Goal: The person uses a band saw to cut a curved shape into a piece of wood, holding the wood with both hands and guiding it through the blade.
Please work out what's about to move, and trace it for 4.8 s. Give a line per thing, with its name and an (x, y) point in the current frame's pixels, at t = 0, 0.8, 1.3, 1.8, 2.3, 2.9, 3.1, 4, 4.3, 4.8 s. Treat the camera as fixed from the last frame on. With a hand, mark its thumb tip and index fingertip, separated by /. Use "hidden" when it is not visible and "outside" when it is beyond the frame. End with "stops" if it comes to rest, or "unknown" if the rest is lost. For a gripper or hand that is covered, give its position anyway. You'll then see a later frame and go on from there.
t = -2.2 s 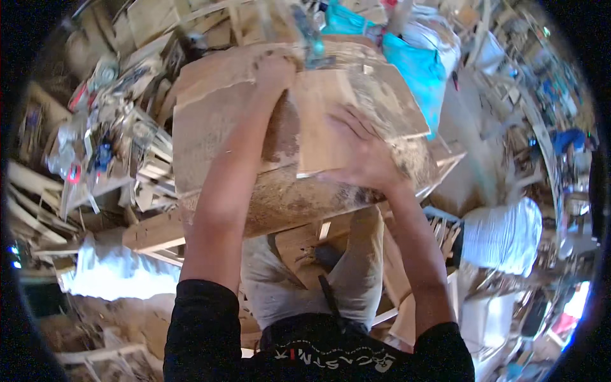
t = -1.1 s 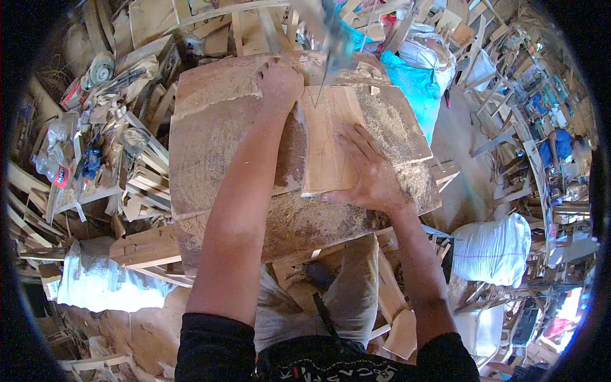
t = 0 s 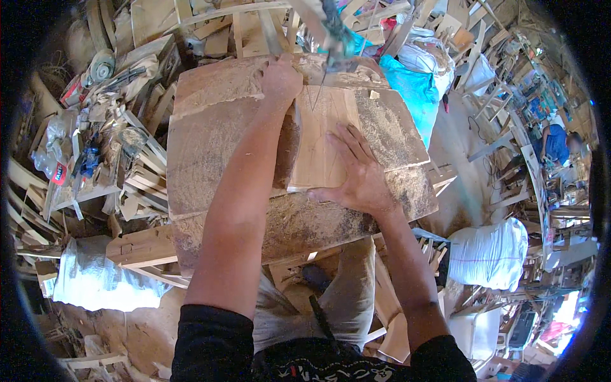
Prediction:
wide wooden board with curved edge: (323, 137) (312, 134) (314, 134) (290, 112) (292, 108) (309, 131) (314, 135) (317, 129) stops
left hand: (292, 72)/(288, 59) (291, 70)/(286, 56) (294, 71)/(288, 63) (316, 71)/(317, 65) (323, 73)/(324, 70) (288, 78)/(287, 74) (300, 71)/(300, 60) (304, 65)/(300, 59) stops
right hand: (315, 193)/(333, 134) (311, 187)/(333, 132) (303, 184)/(330, 131) (276, 162)/(313, 113) (273, 168)/(304, 118) (298, 182)/(329, 128) (302, 185)/(330, 133) (293, 174)/(330, 126) (303, 161)/(333, 126) (308, 153)/(340, 121)

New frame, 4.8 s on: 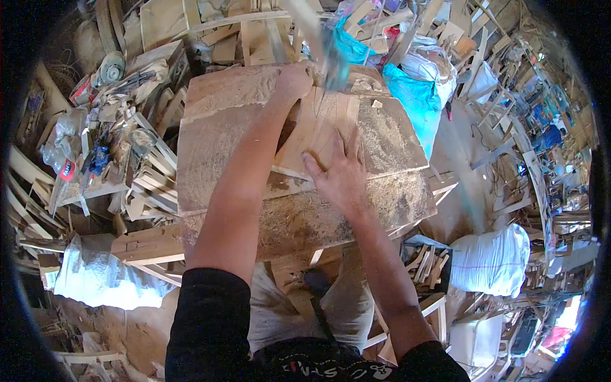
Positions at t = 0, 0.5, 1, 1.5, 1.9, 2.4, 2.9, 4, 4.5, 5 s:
left hand: (310, 72)/(307, 66) (300, 72)/(299, 69) (294, 73)/(292, 71) (292, 71)/(288, 69) (292, 70)/(290, 69) (292, 67)/(286, 68) (288, 68)/(283, 66) (295, 69)/(286, 67) (307, 78)/(303, 69) (307, 85)/(308, 76)
right hand: (309, 157)/(341, 127) (319, 145)/(341, 123) (330, 144)/(340, 119) (336, 137)/(340, 118) (337, 135)/(339, 117) (337, 132)/(339, 115) (338, 130)/(339, 112) (342, 130)/(348, 112) (329, 123)/(343, 106) (330, 118)/(336, 98)

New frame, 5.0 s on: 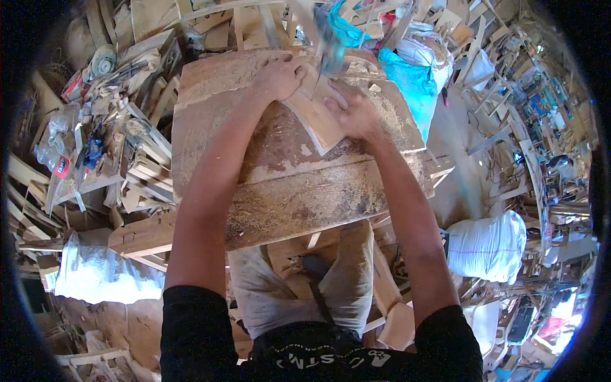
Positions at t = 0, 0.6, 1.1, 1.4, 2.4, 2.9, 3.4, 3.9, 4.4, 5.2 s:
wide wooden board with curved edge: (314, 105) (316, 103) (315, 100) (313, 100) (312, 96) (312, 95) (312, 93) stops
left hand: (303, 69)/(303, 60) (290, 68)/(285, 64) (294, 65)/(288, 62) (295, 63)/(290, 57) (297, 60)/(296, 52) (299, 55)/(297, 51) (300, 54)/(300, 49) (307, 52)/(302, 46) stops
right hand: (326, 100)/(332, 81) (328, 95)/(329, 77) (331, 94)/(331, 78) stops

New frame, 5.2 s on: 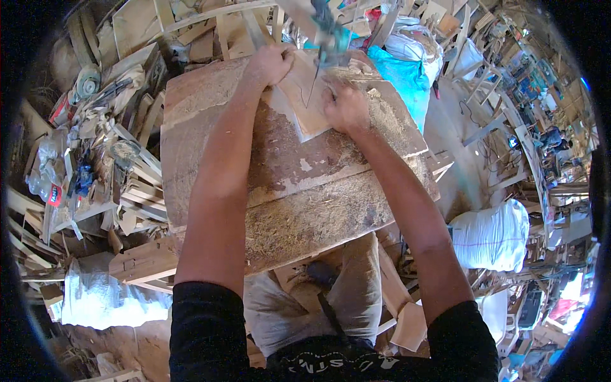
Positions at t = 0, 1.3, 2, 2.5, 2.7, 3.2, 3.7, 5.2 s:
left hand: (292, 53)/(292, 48) (290, 52)/(291, 49) (288, 47)/(291, 43) (290, 49)/(291, 44) (290, 48)/(292, 43) (293, 48)/(294, 43) (288, 45)/(291, 41) (293, 74)/(286, 55)
right hand: (326, 94)/(327, 80) (326, 90)/(329, 81) (323, 90)/(328, 80) (325, 83)/(327, 75) (324, 86)/(328, 81) (325, 82)/(332, 78) (320, 84)/(329, 87) (315, 84)/(322, 80)

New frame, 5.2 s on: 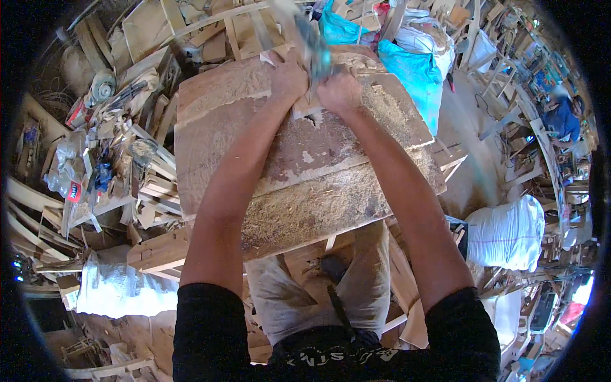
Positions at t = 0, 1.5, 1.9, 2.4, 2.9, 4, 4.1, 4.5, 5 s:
wide wooden board with curved edge: (307, 86) (404, 126) stops
narrow wooden strip: hidden (270, 155) (266, 136) (265, 126) (267, 125) stops
left hand: (301, 71)/(293, 53) (254, 179)/(251, 156) (245, 161)/(240, 138) (244, 145)/(237, 125) (243, 140)/(239, 121) (243, 138)/(240, 118) stops
right hand: (321, 80)/(329, 76) (315, 204)/(312, 196) (252, 132)/(257, 118) (252, 114)/(256, 92) (252, 112)/(256, 91) (251, 110)/(254, 88) (253, 108)/(256, 86) (251, 110)/(256, 89) (245, 107)/(254, 86)

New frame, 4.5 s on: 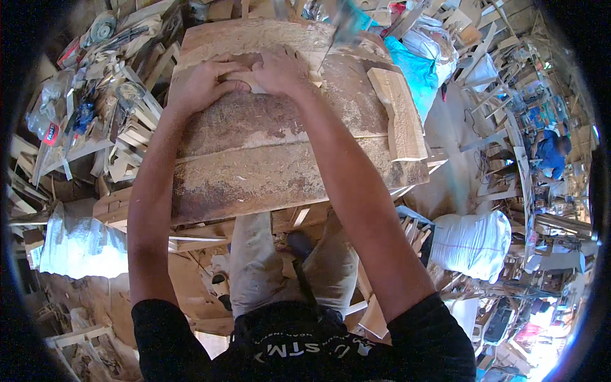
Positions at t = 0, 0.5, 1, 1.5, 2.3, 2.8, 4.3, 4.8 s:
narrow wooden strip: (270, 81) (271, 81) (271, 80) (269, 76) (270, 76) (267, 71) (265, 63) (254, 87)
left hand: (248, 88)/(246, 69) (246, 88)/(246, 69) (245, 85)/(246, 67) (244, 85)/(247, 66) (247, 84)/(246, 65) (243, 85)/(240, 68) (247, 67)/(249, 50) (217, 93)/(241, 64)
right hand: (257, 67)/(264, 49) (251, 63)/(263, 46) (252, 62)/(264, 44) (256, 62)/(266, 46) (255, 60)/(264, 45) (251, 64)/(259, 45) (260, 46)/(272, 33) (254, 137)/(260, 98)

